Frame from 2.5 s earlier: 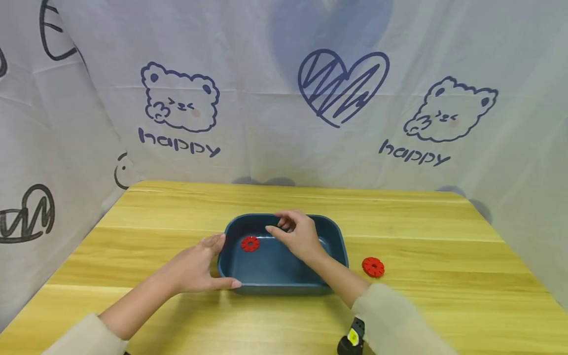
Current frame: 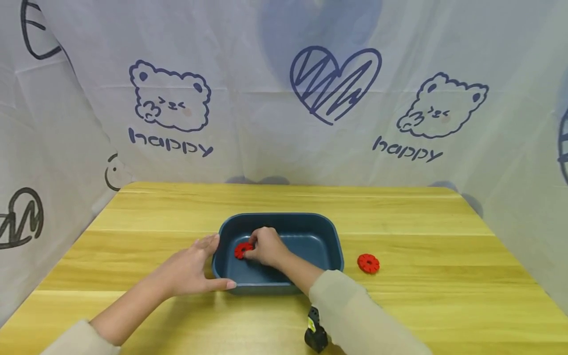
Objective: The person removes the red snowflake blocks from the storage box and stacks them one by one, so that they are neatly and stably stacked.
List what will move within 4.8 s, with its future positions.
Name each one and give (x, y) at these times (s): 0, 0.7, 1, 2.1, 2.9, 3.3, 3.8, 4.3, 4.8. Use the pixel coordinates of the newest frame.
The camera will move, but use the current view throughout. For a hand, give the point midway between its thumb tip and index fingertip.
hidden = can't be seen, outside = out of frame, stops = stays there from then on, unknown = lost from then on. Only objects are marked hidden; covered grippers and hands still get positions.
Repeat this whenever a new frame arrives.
red snowflake block: (244, 250) (250, 251) (255, 250) (282, 244) (311, 240) (324, 240) (339, 242) (351, 242) (364, 249)
right hand: (248, 247) (254, 246) (259, 246) (284, 244) (313, 242) (325, 241) (339, 243) (348, 241) (363, 251)

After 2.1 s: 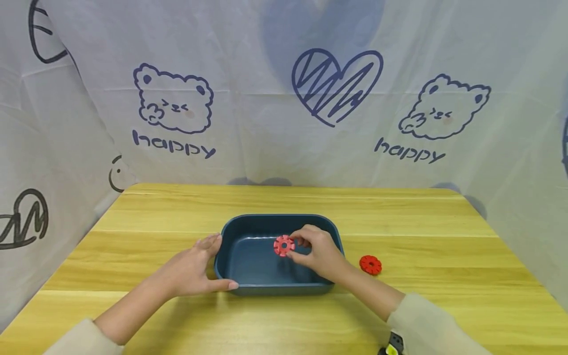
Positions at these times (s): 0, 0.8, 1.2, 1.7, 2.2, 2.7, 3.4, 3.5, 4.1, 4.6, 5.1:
red snowflake block: (284, 246) (313, 242) (326, 241) (341, 243) (353, 243) (366, 251) (370, 261) stops
right hand: (286, 245) (315, 243) (327, 242) (341, 244) (350, 243) (365, 252) (368, 262) stops

